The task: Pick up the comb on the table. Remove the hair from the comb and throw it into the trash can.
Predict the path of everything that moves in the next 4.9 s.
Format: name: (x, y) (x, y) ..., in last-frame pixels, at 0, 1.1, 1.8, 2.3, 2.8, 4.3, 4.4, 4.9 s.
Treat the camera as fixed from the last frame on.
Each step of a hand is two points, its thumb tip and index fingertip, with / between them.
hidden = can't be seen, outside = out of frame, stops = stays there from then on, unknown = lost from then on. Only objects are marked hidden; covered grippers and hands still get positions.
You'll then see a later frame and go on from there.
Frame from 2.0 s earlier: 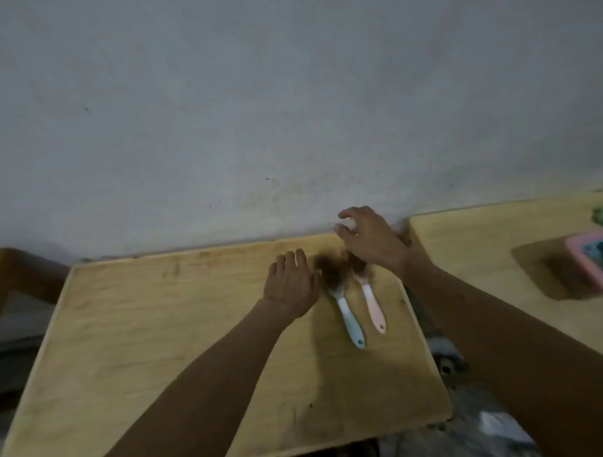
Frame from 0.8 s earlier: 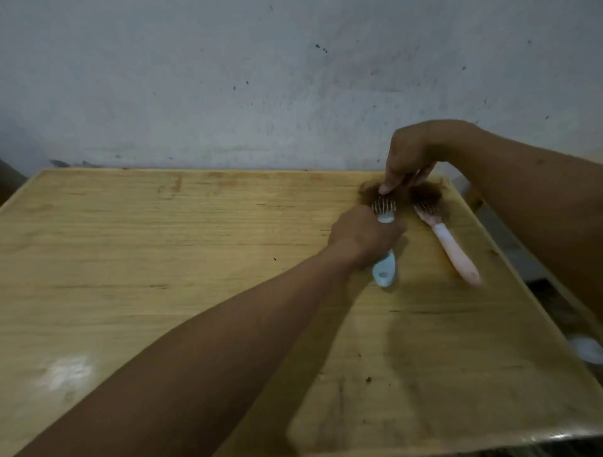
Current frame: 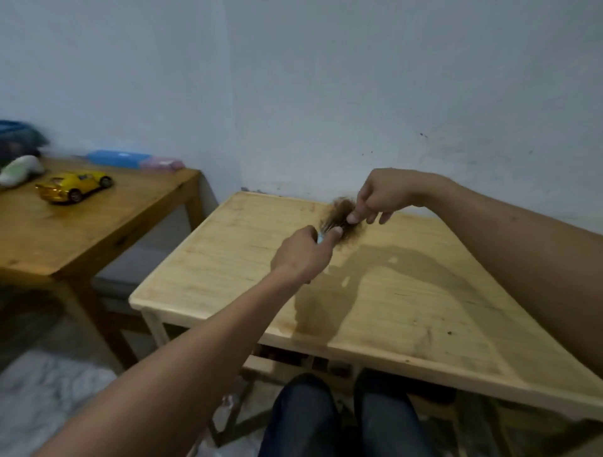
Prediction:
light blue hairbrush: (322, 237) (99, 335) outside outside outside outside outside outside
brown hair clump: (343, 219) (132, 299) outside outside outside outside outside outside
left hand: (341, 224)/(320, 246) (135, 297)/(134, 337) outside outside outside outside outside outside
right hand: (349, 220)/(360, 222) (155, 274)/(157, 273) outside outside outside outside outside outside

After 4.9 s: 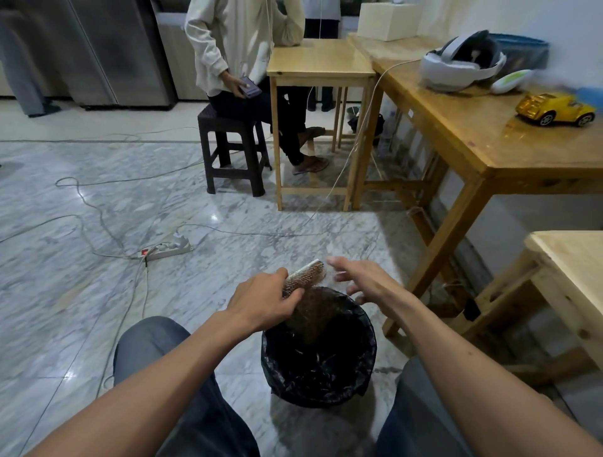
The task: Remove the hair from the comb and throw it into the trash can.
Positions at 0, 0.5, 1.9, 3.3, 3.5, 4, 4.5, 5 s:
light blue hairbrush: (285, 285) (286, 286) (282, 281) (278, 274) (286, 280) (276, 277) (282, 273) (272, 262)
left hand: (302, 287)/(283, 286) (302, 284)/(281, 286) (299, 277)/(278, 282) (284, 281)/(286, 278) (297, 284)/(295, 272) (283, 281)/(265, 291) (286, 277)/(273, 285) (275, 266)/(265, 271)
right hand: (330, 258)/(331, 270) (341, 261)/(343, 274) (320, 291)/(320, 269) (349, 294)/(345, 289) (319, 280)/(321, 271) (327, 285)/(331, 293) (323, 281)/(326, 268) (331, 283)/(332, 294)

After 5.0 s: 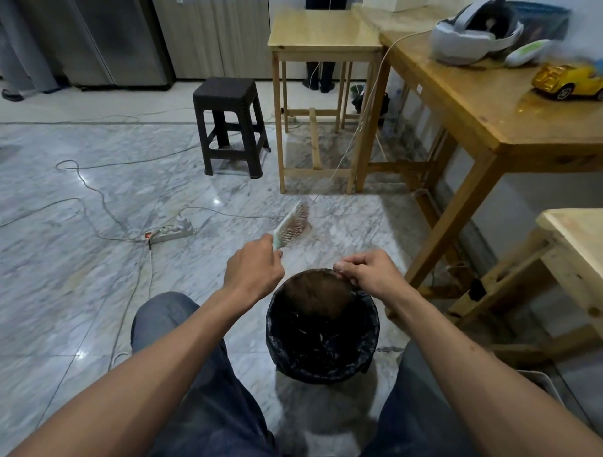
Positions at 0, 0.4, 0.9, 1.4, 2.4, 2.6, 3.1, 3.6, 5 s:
light blue hairbrush: (276, 242) (291, 249) (281, 253) (286, 251) (295, 258) (291, 261) (269, 259) (290, 257) (290, 256)
brown hair clump: (316, 293) (316, 292) (311, 305) (326, 336) stops
left hand: (279, 247)/(270, 252) (294, 254)/(285, 257) (277, 260)/(273, 258) (279, 258)/(276, 258) (293, 264)/(287, 263) (287, 270)/(281, 273) (265, 266)/(259, 267) (285, 265)/(281, 262) (286, 263)/(282, 257)
right hand: (336, 264)/(337, 274) (329, 248)/(331, 243) (339, 260)/(340, 267) (350, 262)/(348, 268) (332, 242)/(335, 248) (359, 246)/(359, 253) (403, 253)/(406, 259) (323, 249)/(326, 258) (339, 244)/(337, 245)

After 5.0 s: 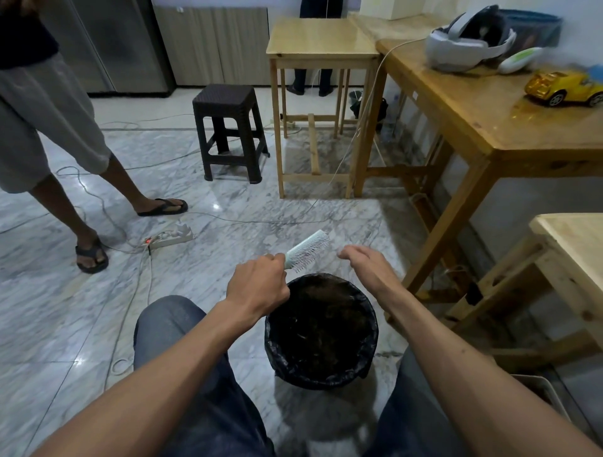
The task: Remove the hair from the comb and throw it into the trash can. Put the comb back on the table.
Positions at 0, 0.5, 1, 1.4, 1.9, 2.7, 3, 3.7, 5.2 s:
light blue hairbrush: (287, 261) (283, 257) (296, 255) (288, 256) (284, 253) (278, 252) (280, 256) (279, 263) (322, 228)
left hand: (283, 267)/(279, 262) (276, 265)/(275, 254) (289, 266)/(288, 251) (284, 265)/(285, 246) (277, 259)/(278, 246) (272, 261)/(276, 245) (278, 260)/(276, 252) (275, 270)/(271, 268) (317, 242)/(315, 231)
right hand: (336, 249)/(334, 250) (326, 261)/(326, 269) (310, 245)/(311, 260) (321, 257)/(321, 268) (341, 288)/(330, 260) (341, 255)/(338, 263) (331, 273)/(327, 257) (342, 268)/(342, 279) (355, 198)/(354, 209)

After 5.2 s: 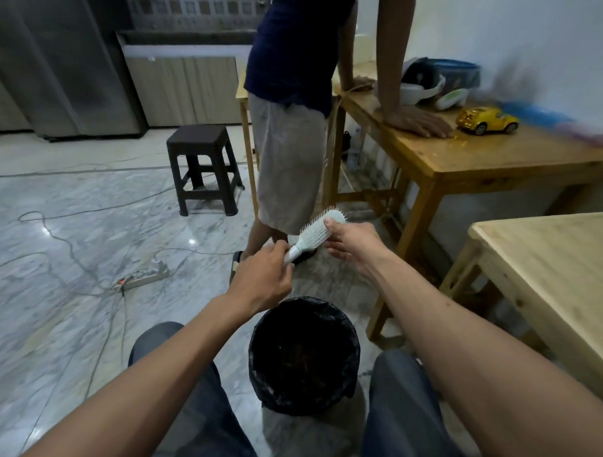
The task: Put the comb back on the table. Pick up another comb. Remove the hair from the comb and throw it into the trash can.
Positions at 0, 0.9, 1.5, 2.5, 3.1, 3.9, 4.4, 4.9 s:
light blue hairbrush: (297, 250) outside outside outside stops
pink hairbrush: hidden hidden hidden hidden hidden outside (596, 255) (357, 249)
brown hair clump: hidden hidden hidden hidden hidden outside outside (387, 242)
left hand: (292, 262)/(290, 253) outside outside unknown
right hand: (324, 220)/(324, 231) outside outside unknown

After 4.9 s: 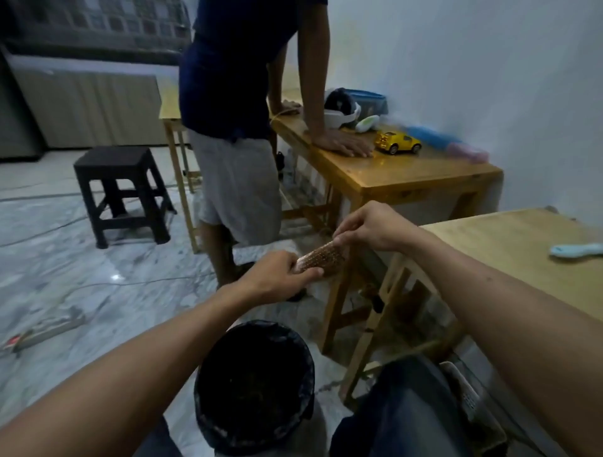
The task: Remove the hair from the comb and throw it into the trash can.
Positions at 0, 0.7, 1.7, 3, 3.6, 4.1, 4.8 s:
pink hairbrush: (300, 266) (216, 338) (201, 325) (184, 314) (168, 316) (188, 315) (169, 315)
brown hair clump: (327, 256) (250, 327) (236, 324) (253, 328) (237, 324) (235, 325) (253, 331)
left hand: (322, 268)/(298, 280) (234, 342)/(207, 349) (220, 324)/(191, 334) (203, 304)/(183, 326) (185, 306)/(167, 332) (208, 306)/(190, 327) (185, 304)/(169, 329)
right hand: (336, 240)/(333, 239) (309, 267)/(319, 274) (256, 332)/(253, 331) (272, 325)/(276, 333) (240, 314)/(246, 323) (246, 326)/(242, 310) (265, 329)/(268, 333)

